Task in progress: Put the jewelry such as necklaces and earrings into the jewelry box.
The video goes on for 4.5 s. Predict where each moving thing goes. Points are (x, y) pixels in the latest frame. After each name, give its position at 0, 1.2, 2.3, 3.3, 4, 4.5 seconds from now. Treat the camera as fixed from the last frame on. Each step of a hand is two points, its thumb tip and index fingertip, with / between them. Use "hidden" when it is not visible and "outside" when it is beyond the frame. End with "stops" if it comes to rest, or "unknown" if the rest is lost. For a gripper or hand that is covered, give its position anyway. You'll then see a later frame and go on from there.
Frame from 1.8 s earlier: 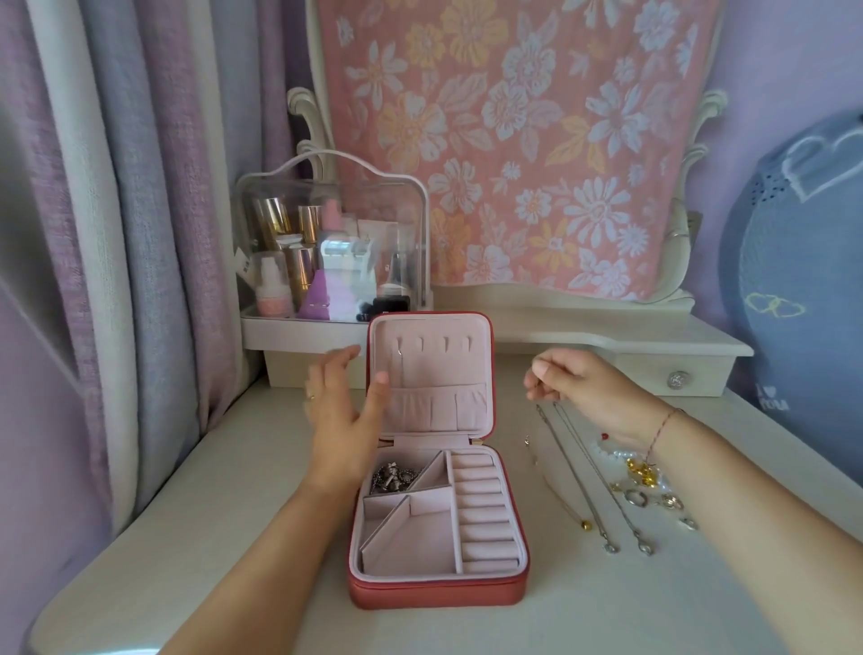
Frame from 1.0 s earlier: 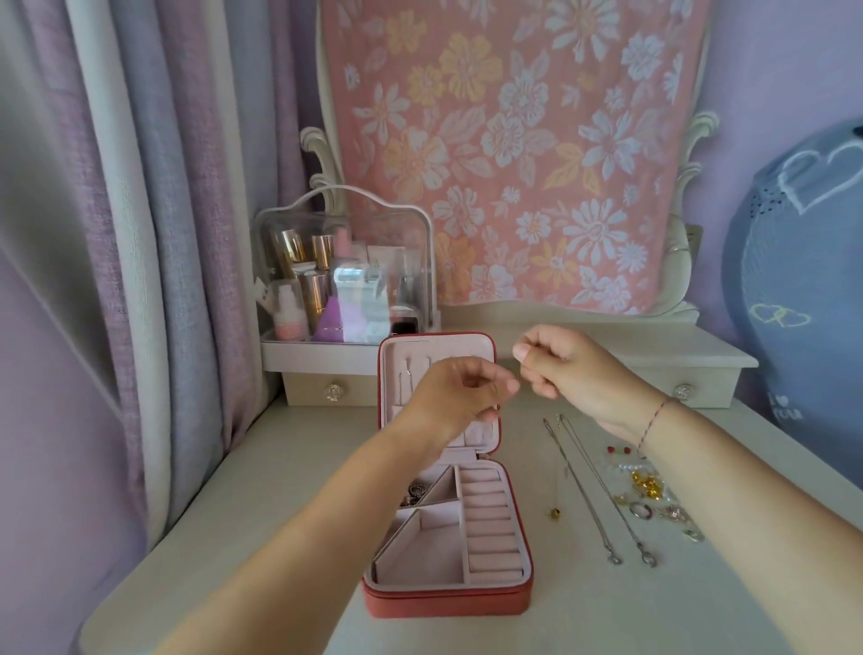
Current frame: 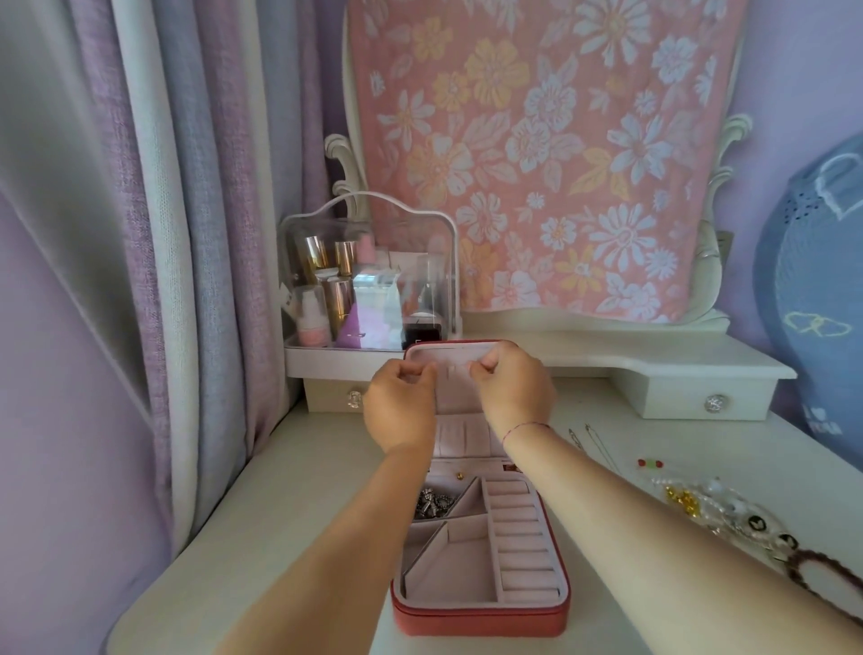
thin gold pendant necklace: (457, 412) (450, 423) (485, 455) (458, 394) stops
silver necklace with small pendant: (577, 442) (577, 442) (577, 442) (577, 442) (577, 442) (602, 498)
left hand: (429, 362)/(425, 371) (431, 373)/(427, 382) (432, 414)/(435, 409) (430, 419)/(427, 422) (390, 405)/(414, 423) (397, 405)/(420, 423)
right hand: (476, 356)/(482, 367) (474, 373)/(485, 387) (486, 463)/(480, 478) (505, 372)/(490, 376) (565, 424)/(570, 426) (572, 421)/(571, 438)

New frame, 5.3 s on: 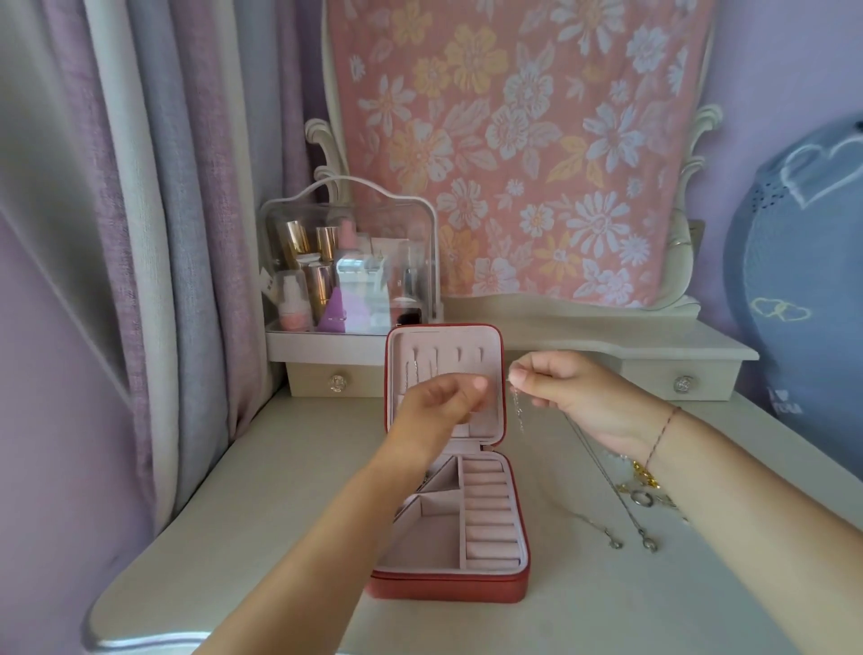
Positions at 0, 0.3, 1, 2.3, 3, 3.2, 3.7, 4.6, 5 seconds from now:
silver necklace with small pendant: (542, 473) (536, 500) (537, 496) (472, 435) (479, 439) (486, 439) (538, 450) (452, 376) (467, 360)
left hand: (483, 382)/(490, 392) (516, 400)/(522, 402) (484, 376)/(499, 394) (436, 358)/(434, 371) (471, 377)/(469, 382) (457, 379)/(460, 384) (453, 399)/(455, 394) (450, 401)/(454, 395) (455, 394)/(459, 397)
right hand: (508, 374)/(505, 383) (502, 377)/(506, 396) (507, 382)/(498, 388) (472, 346)/(483, 357) (458, 434)/(460, 440) (473, 430)/(472, 441) (521, 414)/(513, 431) (477, 365)/(460, 366) (581, 414)/(581, 415)

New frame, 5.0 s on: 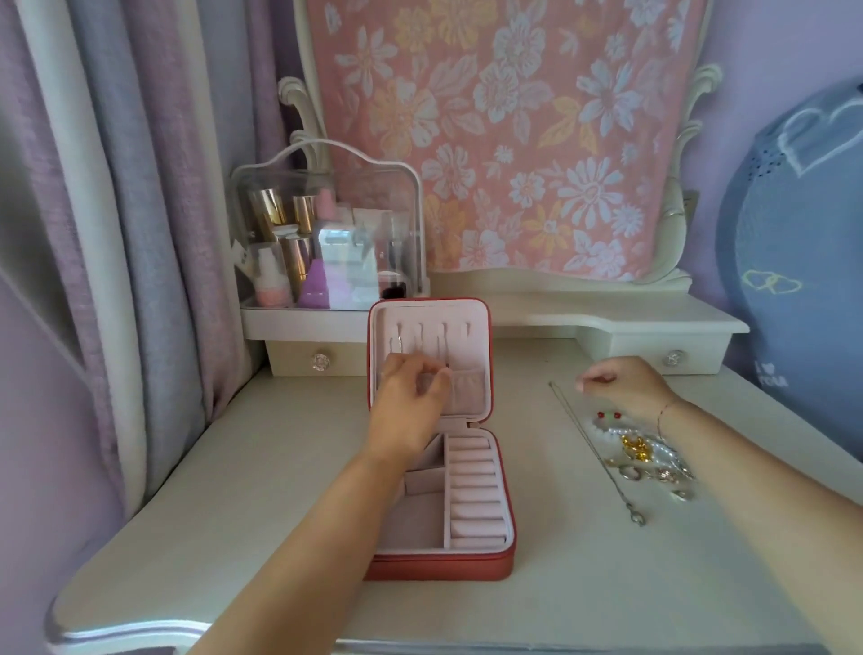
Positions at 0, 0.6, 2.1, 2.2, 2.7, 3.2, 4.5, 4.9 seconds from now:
silver necklace with oval pendant: (595, 452) (599, 457) (549, 440) (535, 440) (497, 429) (475, 414) (511, 418) (469, 341)
left hand: (442, 370)/(446, 373) (453, 375)/(455, 386) (489, 359)/(493, 363) (468, 347)/(473, 353) (447, 314)/(449, 322) (454, 350)/(458, 354) (445, 382)/(447, 381) (445, 380)/(446, 378)
right hand: (572, 389)/(571, 390) (543, 379)/(550, 382) (502, 351)/(497, 347) (498, 354)/(493, 350) (486, 312)/(491, 326) (480, 343)/(487, 356) (530, 431)/(522, 450) (474, 322)/(459, 330)

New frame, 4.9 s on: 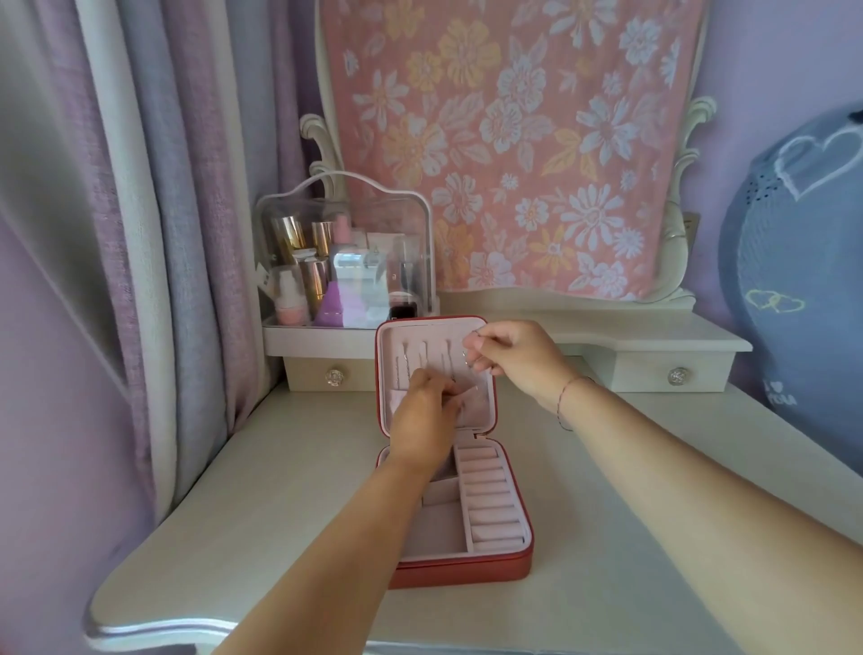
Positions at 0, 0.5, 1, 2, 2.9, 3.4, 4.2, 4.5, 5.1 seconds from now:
red jewelry box: (453, 459) (454, 461) (454, 462) (445, 460) (497, 463) (499, 464) (492, 454) (491, 460) (497, 463)
silver necklace with oval pendant: (475, 358) (471, 357) (470, 365) (519, 368) stops
dark red bead bracelet: (774, 534) (774, 534) (774, 534) (774, 534) (774, 534) (773, 545) (486, 522) (483, 537) (482, 532)
left hand: (453, 395)/(453, 393) (461, 399)/(468, 399) (457, 398)/(462, 399) (388, 418)/(411, 416) (436, 428)/(465, 425) (436, 429)/(463, 426) (440, 432)/(456, 426) (438, 432)/(451, 424) (438, 435)/(459, 429)
right hand: (480, 340)/(466, 348) (483, 351)/(460, 337) (475, 352)/(459, 350) (495, 420)/(477, 417) (717, 496)/(727, 485) (760, 516)/(760, 518) (486, 483)/(480, 483) (486, 490)/(477, 497) (684, 445)/(672, 437)

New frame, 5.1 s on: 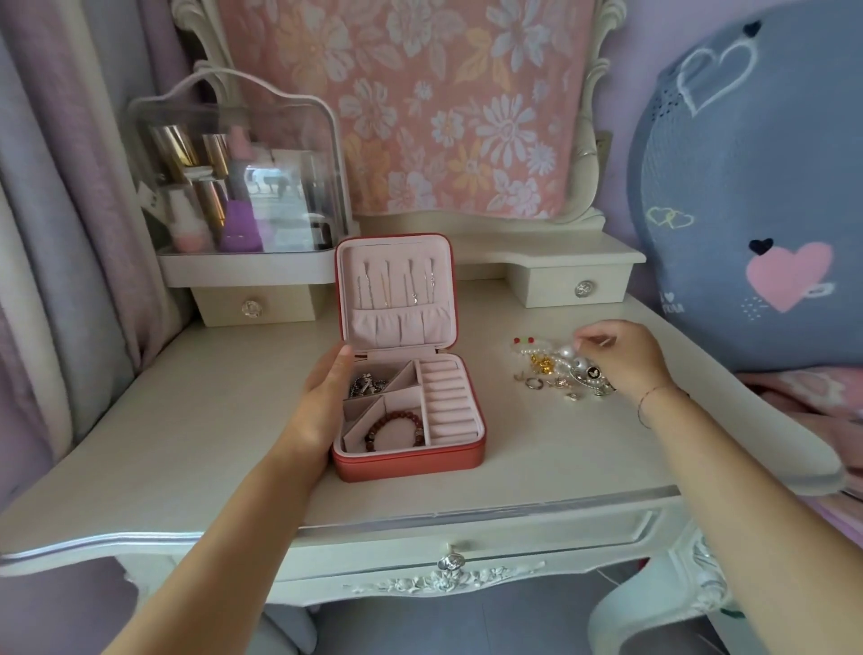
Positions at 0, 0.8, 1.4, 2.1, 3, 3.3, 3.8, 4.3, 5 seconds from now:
white bead bracelet with colored beads: (527, 346) (527, 346) (524, 349) (418, 375) (399, 423) stops
large pearl earring: (568, 352) (568, 352) (568, 352) (568, 352) (568, 352) (568, 352) (519, 337) (432, 356) (427, 366)
right hand: (579, 344)/(570, 338) (565, 340)/(557, 343) (530, 346)/(552, 355) (416, 339)/(411, 336) (500, 347)/(495, 344) (559, 353)/(558, 342) (515, 336)/(518, 329) (431, 356)/(422, 349) (434, 364)/(428, 346)

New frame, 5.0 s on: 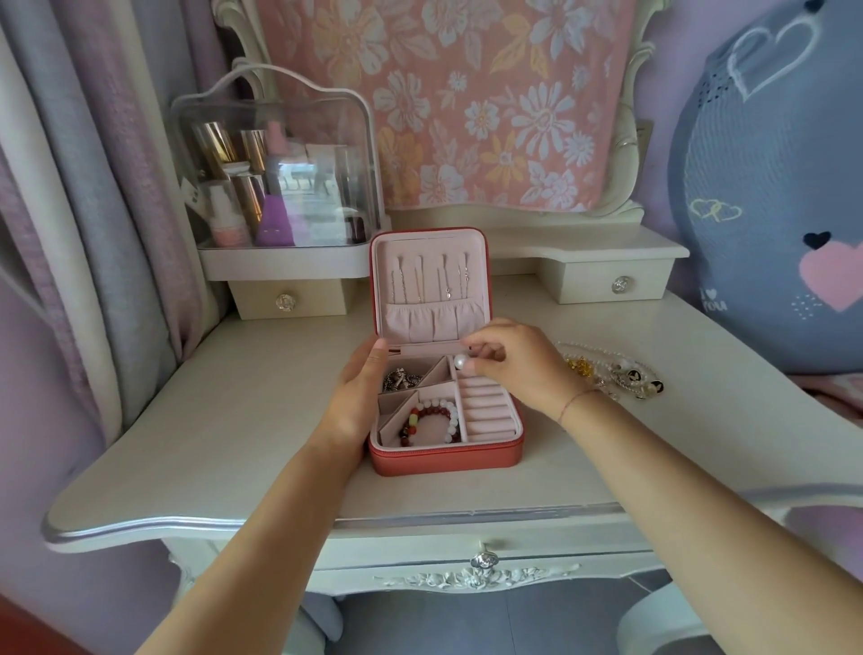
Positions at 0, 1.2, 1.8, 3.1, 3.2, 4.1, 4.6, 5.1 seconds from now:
large pearl earring: (622, 366) (617, 357) (485, 345) (485, 359) (485, 359) (485, 359) (485, 359) hidden
white pearl strand: (600, 357) (600, 357) (600, 357) (600, 357) (600, 357) (614, 334) (627, 309) (675, 278)
left hand: (385, 341)/(406, 335) (386, 341)/(410, 338) (385, 339)/(408, 334) (385, 340)/(408, 337) (385, 341)/(409, 337) (386, 340)/(410, 336) (416, 300)/(422, 293) (620, 348)/(597, 320)
right hand: (467, 360)/(461, 342) (610, 353)/(616, 348) (496, 353)/(480, 346) (588, 326)/(581, 326) (622, 338)/(614, 341) (619, 303)/(616, 303) (615, 257)/(613, 258) (646, 191)/(644, 191)

